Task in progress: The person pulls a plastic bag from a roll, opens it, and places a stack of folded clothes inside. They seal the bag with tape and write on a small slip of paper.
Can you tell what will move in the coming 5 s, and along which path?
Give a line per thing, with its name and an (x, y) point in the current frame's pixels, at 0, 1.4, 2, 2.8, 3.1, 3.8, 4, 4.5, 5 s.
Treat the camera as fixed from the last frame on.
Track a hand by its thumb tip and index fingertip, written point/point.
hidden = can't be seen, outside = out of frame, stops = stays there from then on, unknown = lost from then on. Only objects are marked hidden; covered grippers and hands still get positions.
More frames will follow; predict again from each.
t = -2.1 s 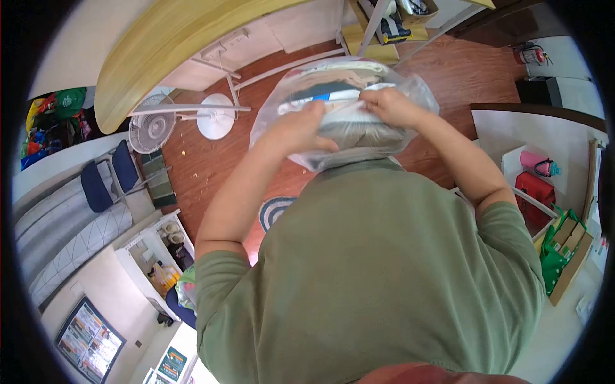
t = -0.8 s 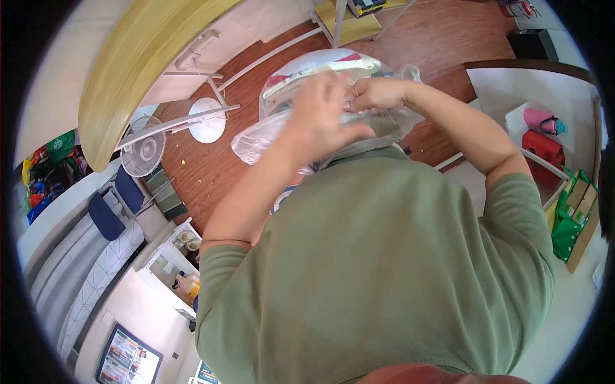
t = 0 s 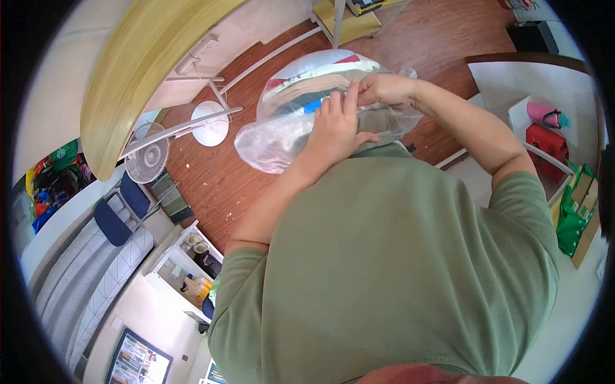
clear plastic bag of folded clothes: (325, 106) (333, 92) (333, 98) (331, 109) (335, 107) (330, 115) (328, 116) (325, 118) (327, 108)
left hand: (370, 126)/(355, 87) (349, 102)/(347, 107) (349, 100)/(347, 106) (348, 99)/(348, 101) (350, 100)/(348, 103) (334, 100)/(333, 98) (278, 138)/(270, 130) (327, 126)/(319, 120) (311, 120)/(308, 128)
right hand: (354, 102)/(358, 108) outside (393, 17)/(397, 14) (365, 107)/(357, 91) (350, 63)/(341, 39) (334, 122)/(332, 97) (330, 114)/(334, 109) (327, 108)/(335, 108) (345, 74)/(348, 76)

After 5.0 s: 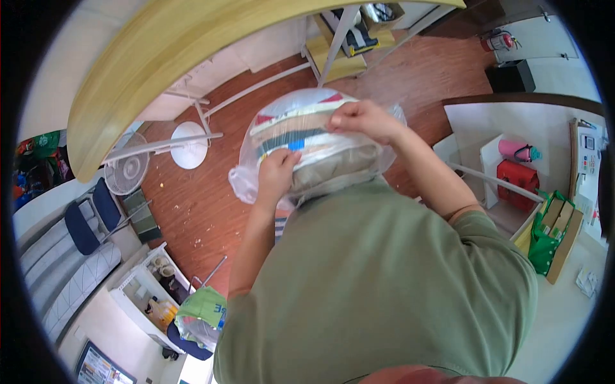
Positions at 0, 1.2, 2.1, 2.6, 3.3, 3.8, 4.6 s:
left hand: (298, 154)/(294, 161) (296, 152)/(292, 159) (296, 152)/(293, 161) (293, 152)/(293, 157) (283, 162)/(282, 165) (273, 163)/(281, 167) (272, 164)/(276, 169)
right hand: (337, 113)/(338, 115) (384, 61)/(384, 58) (304, 129)/(294, 106) (291, 173)/(290, 155) (291, 162)/(296, 158) (334, 82)/(333, 82) (374, 48)/(375, 53)

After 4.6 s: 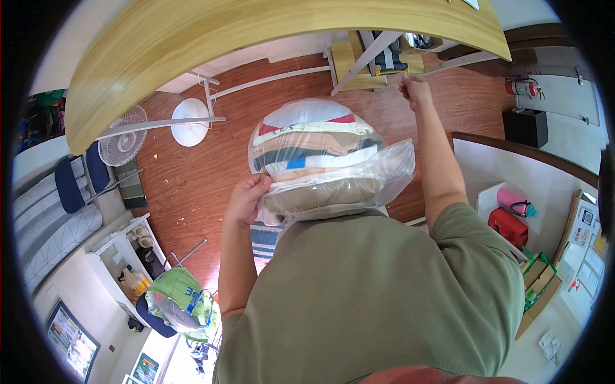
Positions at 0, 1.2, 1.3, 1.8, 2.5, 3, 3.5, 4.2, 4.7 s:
clear plastic bag of folded clothes: (320, 161) (307, 173) (307, 175) (308, 175) (324, 161) (323, 162) (312, 169) (314, 178) (308, 174)
left hand: (267, 178)/(271, 184) (269, 175)/(278, 175) (271, 178)/(275, 177) (257, 189)/(257, 187) (258, 186)/(260, 189) (257, 185)/(259, 188) (258, 182)/(262, 184) stops
right hand: (402, 73)/(401, 78) (272, 148)/(277, 132) (269, 181)/(276, 168) (269, 185)/(279, 183) (406, 56)/(408, 57) (404, 65)/(403, 68) (347, 122)/(351, 113) (277, 163)/(266, 136) (274, 202)/(257, 165)

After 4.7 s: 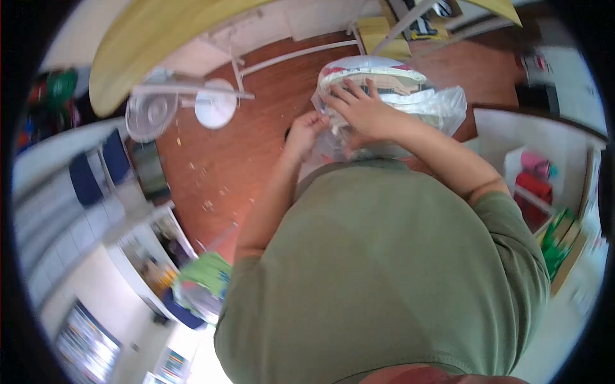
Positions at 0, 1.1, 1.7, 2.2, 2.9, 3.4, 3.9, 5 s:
clear plastic bag of folded clothes: (377, 106) (364, 138) (341, 75) hidden outside outside hidden hidden
left hand: (325, 118)/(328, 123) (345, 69)/(350, 89) (187, 58)/(220, 64) unknown
right hand: (345, 134)/(329, 94) (403, 204)/(393, 190) (473, 139)/(459, 126) outside unknown

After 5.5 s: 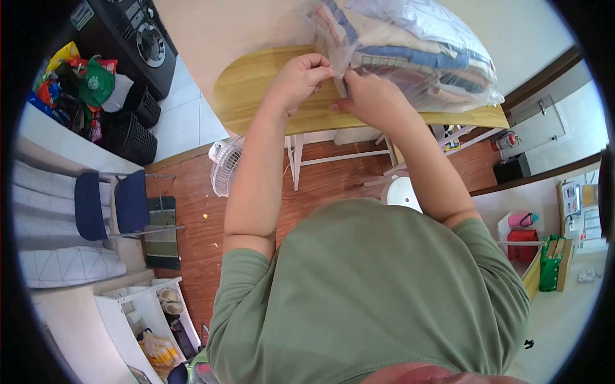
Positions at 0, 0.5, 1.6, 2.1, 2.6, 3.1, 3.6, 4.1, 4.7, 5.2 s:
clear plastic bag of folded clothes: (406, 53) (409, 58) (405, 58) (408, 59) (413, 63) (380, 65) (355, 63) (367, 63) (415, 62) (405, 58)
left hand: (335, 69)/(333, 73) (346, 58)/(336, 54) (343, 65)/(332, 65) (352, 66)/(338, 68) (363, 85)/(359, 82) (353, 78)/(340, 79) (345, 77)/(333, 76) (346, 82)/(337, 77) (361, 93)/(357, 77) (361, 86)/(348, 54)
right hand: (339, 102)/(349, 83) (332, 102)/(343, 86) (348, 58)/(341, 51) (346, 64)/(340, 59) (411, 137)/(401, 126) (460, 151)/(460, 152) (454, 138)/(453, 138) (472, 154)/(472, 149) (386, 106)/(391, 101) (354, 67)/(371, 79)

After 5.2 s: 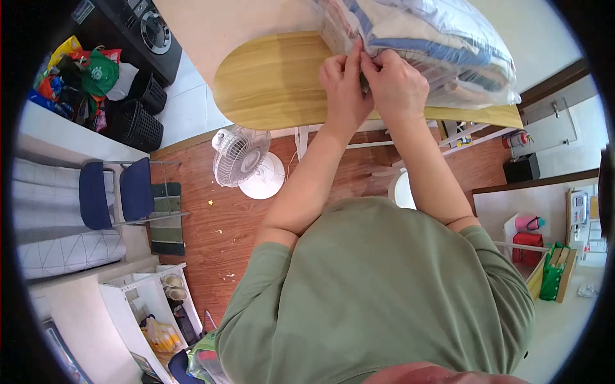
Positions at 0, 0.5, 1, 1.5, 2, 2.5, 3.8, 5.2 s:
clear plastic bag of folded clothes: (421, 50) (423, 66) (366, 53) (359, 51) (393, 61) (435, 64) (439, 61) (472, 69)
left hand: (371, 78)/(357, 43) (370, 82)/(349, 54) (345, 82)/(330, 80) (346, 80)/(326, 77) (363, 84)/(346, 74) (359, 86)/(347, 78) (387, 80)/(357, 56) (503, 114)/(501, 110)
right hand: (364, 57)/(382, 71) (413, 102)/(426, 116) (470, 139)/(471, 139) (469, 143)/(468, 145) (493, 147)/(493, 141) (389, 101)/(392, 95) (495, 107)/(494, 102) (506, 128)/(512, 117)

